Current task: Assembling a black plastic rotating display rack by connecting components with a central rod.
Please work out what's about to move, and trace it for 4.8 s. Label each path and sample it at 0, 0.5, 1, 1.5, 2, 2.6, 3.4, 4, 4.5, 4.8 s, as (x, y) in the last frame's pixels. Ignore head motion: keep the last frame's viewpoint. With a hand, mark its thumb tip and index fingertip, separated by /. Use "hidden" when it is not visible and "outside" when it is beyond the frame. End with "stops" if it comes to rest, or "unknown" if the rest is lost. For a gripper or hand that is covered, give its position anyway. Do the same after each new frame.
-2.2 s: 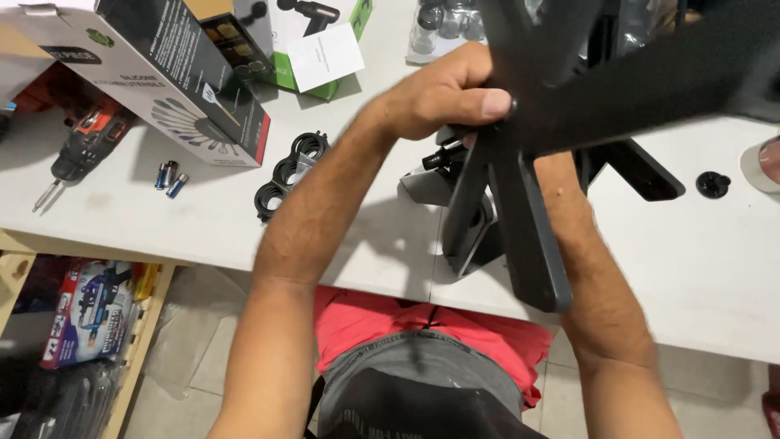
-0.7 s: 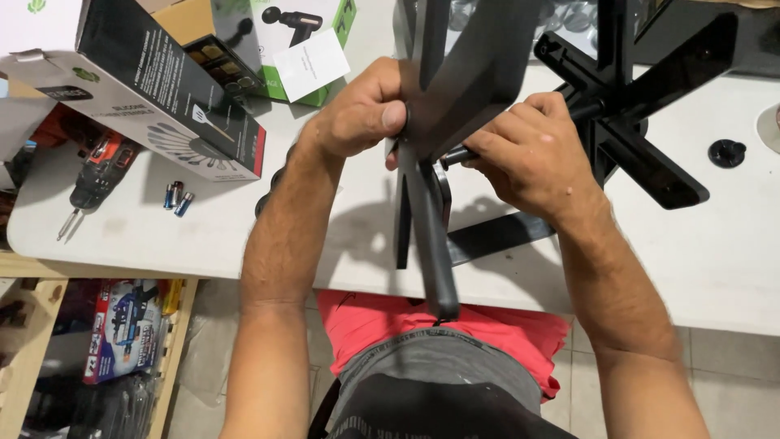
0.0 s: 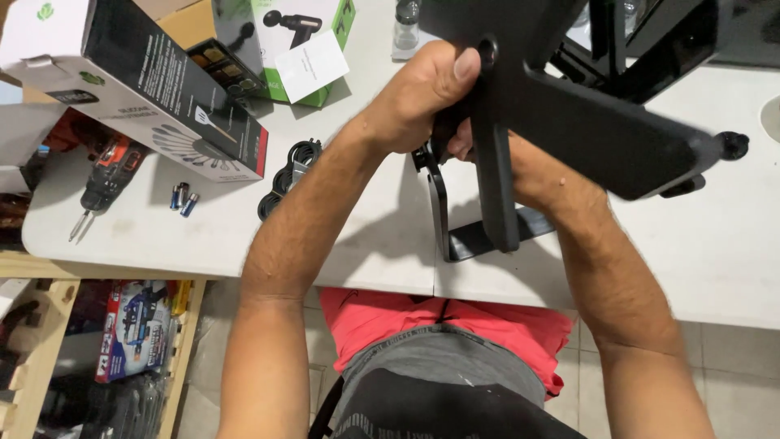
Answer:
black star-shaped spoke wheel: (502, 71) (482, 96) (508, 85) (508, 152) (427, 153) (389, 136) (386, 126) (400, 123) (398, 121) (413, 123)
black rack frame with central rod and spoke wheel: (567, 134) (580, 122) (584, 123) (581, 135) (534, 143) (516, 146) (535, 162) (550, 166) (557, 166) (555, 160)
left hand: (474, 56)/(456, 144) (465, 80)/(444, 124) (489, 80)/(469, 124) (493, 149)/(468, 119) (440, 195)/(406, 133) (406, 146)/(397, 109) (402, 126)/(388, 102) (404, 127)/(396, 104) (408, 130)/(400, 92) (425, 136)/(402, 95)
right hand: (456, 143)/(452, 153) (490, 145)/(502, 159) (468, 160)/(471, 130) (469, 203)/(497, 143) (443, 196)/(421, 151) (456, 138)/(438, 124) (472, 123)/(456, 125) (493, 127)/(472, 131) (502, 122)/(478, 124) (492, 119)/(471, 121)

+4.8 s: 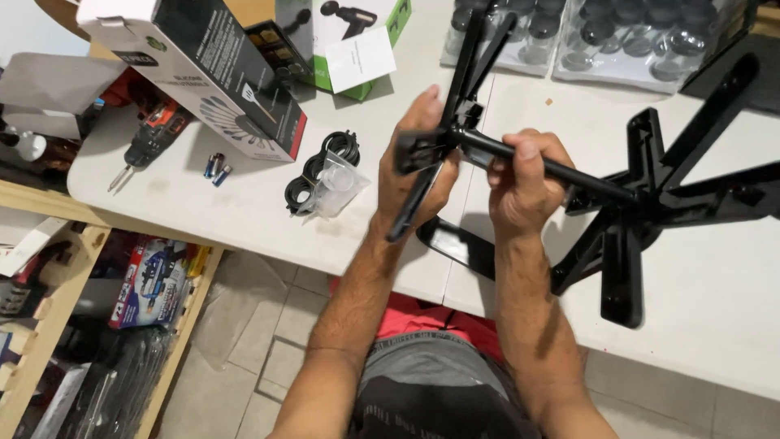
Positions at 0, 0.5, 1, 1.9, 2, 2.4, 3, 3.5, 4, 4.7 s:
black star-shaped spoke wheel: (446, 134) (449, 136) (443, 143) (434, 150) (443, 147) (443, 159) (457, 161) (458, 166) (465, 159) (469, 162)
black rack frame with central rod and spoke wheel: (585, 193) (585, 192) (580, 190) (570, 200) (574, 198) (576, 193) (590, 166) (604, 170) (604, 171) (599, 165)
left hand: (456, 149)/(439, 105) (461, 166)/(458, 108) (459, 169)/(478, 95) (420, 120)/(458, 38) (406, 109)/(464, 45) (435, 135)/(456, 79) (454, 171)/(443, 63) (457, 149)/(457, 76) (455, 180)/(449, 111) (444, 203)/(461, 127)
right hand: (526, 142)/(505, 140) (523, 146)/(503, 146) (515, 148)/(499, 150) (496, 160)/(487, 161) (504, 158)/(494, 158) (506, 163)/(497, 163) (529, 164)/(503, 154) (524, 158)/(509, 162) (535, 151)/(510, 151) (524, 152)/(494, 154)

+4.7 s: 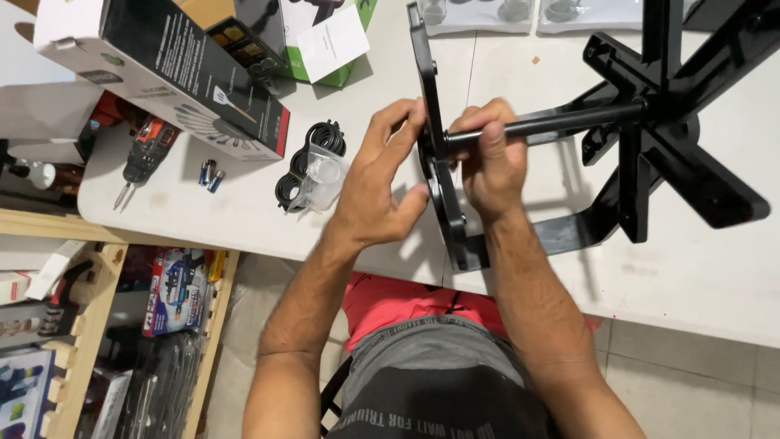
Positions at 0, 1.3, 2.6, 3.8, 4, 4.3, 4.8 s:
black star-shaped spoke wheel: (438, 140) (433, 140) (450, 142) (467, 134) (472, 141) (430, 150) (491, 142)
black rack frame with central rod and spoke wheel: (579, 126) (590, 133) (596, 128) (545, 153) (528, 157) (471, 91) (511, 60)
left hand: (419, 186)/(422, 103) (449, 185)/(429, 130) (465, 178)/(438, 140) (444, 172)/(425, 90) (449, 173)/(425, 111) (417, 190)/(391, 109) (449, 129)/(436, 113)
right hand: (496, 122)/(467, 127) (449, 147)/(463, 130) (483, 136)/(476, 126) (460, 217)/(488, 151) (441, 223)/(478, 157) (465, 207)/(496, 171) (526, 195)/(542, 179)

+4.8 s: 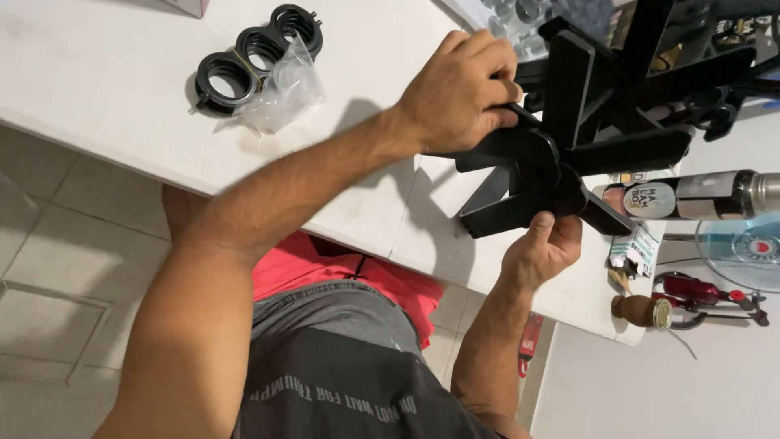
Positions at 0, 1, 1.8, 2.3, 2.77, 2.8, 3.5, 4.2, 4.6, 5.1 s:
black star-shaped spoke wheel: (563, 159) (571, 157) (573, 157) (563, 164) (592, 189) (596, 187) (625, 167) (634, 161) (636, 160) (622, 157)
black rack frame with central rod and spoke wheel: (615, 104) (630, 111) (633, 102) (583, 113) (588, 115) (595, 112) (629, 105) (636, 89) (634, 84) (618, 75)
round black screw knob: hidden hidden hidden hidden (582, 210) (578, 207) (603, 224) (618, 190) (613, 183) (601, 183)
left hand: (517, 125)/(514, 103) (536, 120)/(519, 109) (551, 154)/(549, 128) (540, 167)/(544, 133) (562, 205)/(567, 178) (565, 207)/(572, 177) (601, 194)/(626, 167) (613, 188)/(640, 157) (611, 186)/(641, 156) (595, 184)/(628, 156)
right hand: (548, 209)/(550, 198) (548, 209)/(539, 232) (544, 195)/(560, 188) (589, 215)/(574, 187) (578, 208)/(587, 203) (576, 205)/(582, 202) (596, 228)/(622, 212) (609, 193)/(612, 191) (607, 184)/(609, 194) (590, 185)/(596, 187)

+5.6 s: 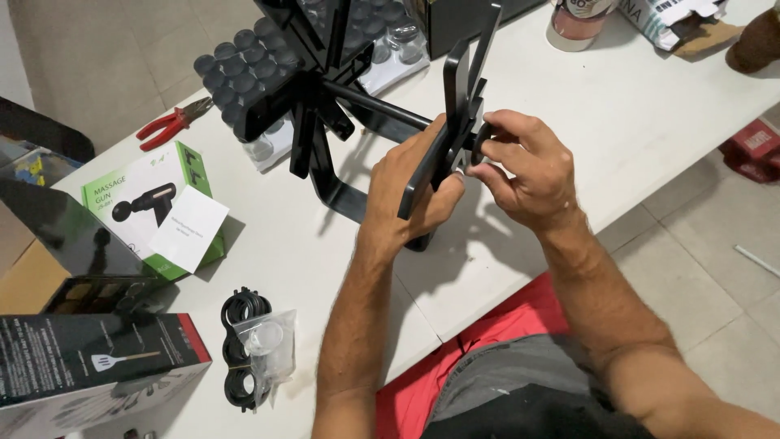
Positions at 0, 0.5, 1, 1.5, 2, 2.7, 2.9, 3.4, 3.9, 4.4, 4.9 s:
black star-shaped spoke wheel: (457, 124) (459, 126) (460, 129) (460, 129) (462, 130) (458, 133) (458, 131) (450, 136) (456, 127) (466, 138) (467, 134)
black rack frame with central rod and spoke wheel: (362, 113) (361, 117) (362, 116) (359, 114) (360, 117) (361, 117) (359, 115) (355, 116) (345, 116) (361, 156) (357, 164)
round black screw knob: (478, 143) (480, 143) (481, 145) (485, 144) (485, 146) (482, 149) (481, 144) (473, 148) (484, 133) (494, 133) (488, 124)
left hand: (458, 181)/(457, 118) (455, 180)/(459, 118) (449, 183)/(460, 117) (448, 187)/(459, 118) (450, 186)/(462, 119) (447, 187)/(458, 121) (447, 185)/(456, 117) (441, 186)/(454, 118) (413, 139)/(438, 103) (447, 138)/(442, 135) (447, 134)/(448, 124)
right hand: (467, 164)/(478, 147) (467, 158)/(480, 144) (471, 158)/(482, 146) (471, 159)/(482, 150) (469, 159)/(483, 151) (466, 160)/(481, 155) (471, 164)/(486, 152) (453, 174)/(468, 163) (474, 151)/(480, 134) (489, 151)/(491, 144) (486, 142)/(489, 131)

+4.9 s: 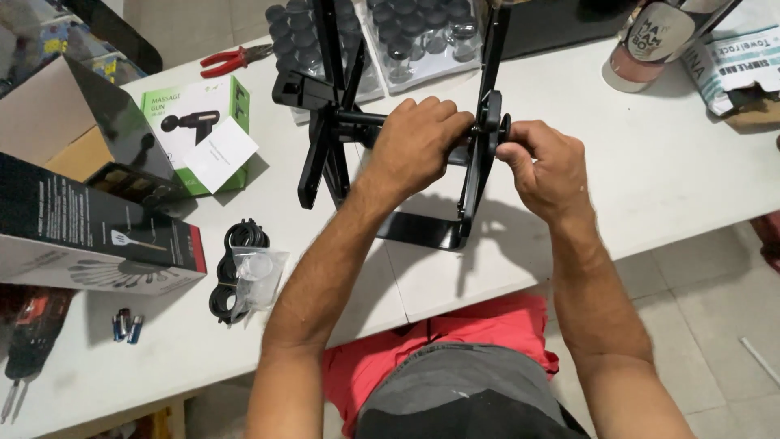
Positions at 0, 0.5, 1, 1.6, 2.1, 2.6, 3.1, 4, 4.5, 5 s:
black star-shaped spoke wheel: (484, 134) (485, 137) (490, 135) (501, 144) (505, 150) (509, 158) (510, 161) (504, 170) (516, 192) (398, 236)
black rack frame with central rod and spoke wheel: (378, 134) (379, 137) (385, 139) (395, 150) (394, 153) (395, 155) (401, 152) (398, 158) (413, 147) (423, 166)
round black screw knob: (505, 130) (510, 138) (515, 142) hidden hidden hidden hidden hidden (528, 208) (381, 254)
left hand: (465, 129)/(470, 121) (465, 134)/(471, 129) (467, 135)/(470, 131) (484, 146)/(479, 146) (488, 155)/(482, 152) (490, 159)/(486, 156) (493, 165)/(486, 157) (491, 172)/(483, 162) (451, 182)/(470, 167) (366, 297)/(316, 241)
right hand: (496, 145)/(505, 137) (492, 169)/(503, 116) (493, 159)/(509, 115) (521, 132)/(518, 147) (532, 147)/(532, 166) (525, 159)/(531, 174) (549, 155)/(528, 200) (534, 164)/(522, 190) (538, 155)/(535, 157) (427, 278)/(445, 277)

